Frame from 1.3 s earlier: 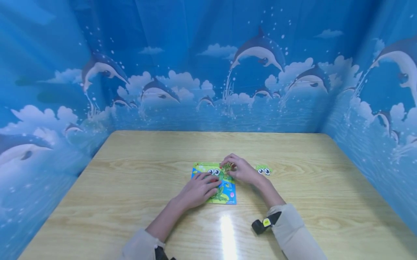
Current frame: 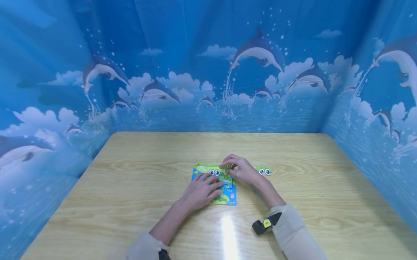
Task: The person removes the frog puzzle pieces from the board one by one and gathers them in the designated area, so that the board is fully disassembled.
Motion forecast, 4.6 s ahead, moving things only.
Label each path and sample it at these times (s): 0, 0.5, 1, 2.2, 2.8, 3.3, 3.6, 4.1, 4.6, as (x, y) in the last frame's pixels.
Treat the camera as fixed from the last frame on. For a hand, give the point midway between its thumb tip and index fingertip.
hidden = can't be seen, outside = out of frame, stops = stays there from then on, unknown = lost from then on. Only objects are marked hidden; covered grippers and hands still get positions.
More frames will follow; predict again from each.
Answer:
green corner puzzle piece with plants: (226, 171) (226, 172) (226, 170) (240, 168) (262, 168) (277, 169) (280, 171) stops
left hand: (222, 187) (223, 187) (223, 188) (207, 181) (195, 188) stops
right hand: (223, 170) (223, 169) (226, 167) (240, 161) (262, 160) (276, 162) (280, 164) stops

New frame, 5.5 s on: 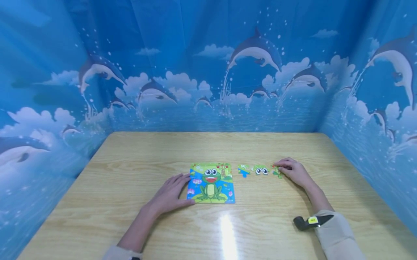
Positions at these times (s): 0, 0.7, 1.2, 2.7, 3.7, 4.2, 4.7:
right hand: (276, 166) (268, 160) (229, 167) (198, 181) stops

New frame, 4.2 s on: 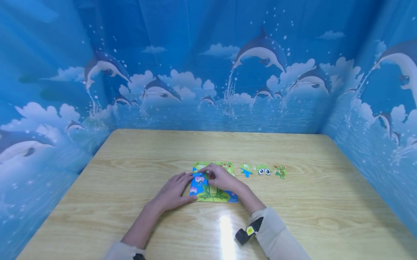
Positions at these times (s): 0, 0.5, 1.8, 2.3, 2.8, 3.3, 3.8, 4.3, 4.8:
blue puzzle piece with pink lotus: (199, 179) (200, 179) (199, 178) (203, 173) (213, 169) (240, 170) (249, 178) (249, 184) (248, 184)
right hand: (203, 177) (203, 178) (203, 177) (206, 172) (216, 167) (242, 168) (252, 176) (252, 182) (250, 183)

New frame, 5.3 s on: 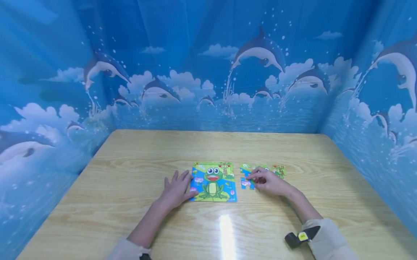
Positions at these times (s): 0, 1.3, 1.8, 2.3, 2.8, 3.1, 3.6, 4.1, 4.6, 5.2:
puzzle piece with red frog mouth: (213, 181) (213, 181) (212, 181) (212, 180) (213, 179) (212, 179) (213, 178) (230, 173) (250, 174) (263, 179)
right hand: (250, 183) (214, 178) (211, 181) (211, 179) (211, 178) (210, 179) (213, 176) (231, 171) (250, 172) (265, 178)

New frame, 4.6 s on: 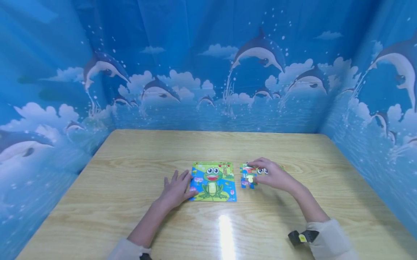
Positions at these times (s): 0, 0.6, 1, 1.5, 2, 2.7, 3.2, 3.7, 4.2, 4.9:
puzzle piece with red frog mouth: (250, 173) (263, 179) (266, 184) stops
right hand: (250, 172) (264, 178) (268, 183) (268, 184) (267, 184) (268, 183) (253, 178) (228, 176) (222, 180) (223, 180)

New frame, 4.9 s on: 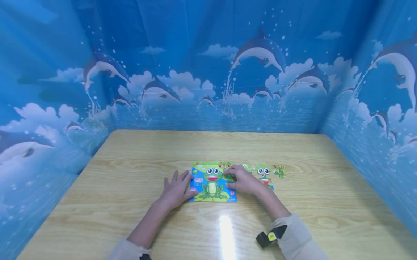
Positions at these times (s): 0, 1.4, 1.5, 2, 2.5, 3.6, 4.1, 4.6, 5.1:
blue and green pond edge puzzle piece: (228, 181) (228, 180) (227, 180) (228, 180) (236, 174) (278, 177) (284, 181) (284, 185) (284, 185)
right hand: (223, 181) (223, 180) (223, 180) (224, 179) (234, 174) (278, 177) (285, 181) (285, 186) (285, 186)

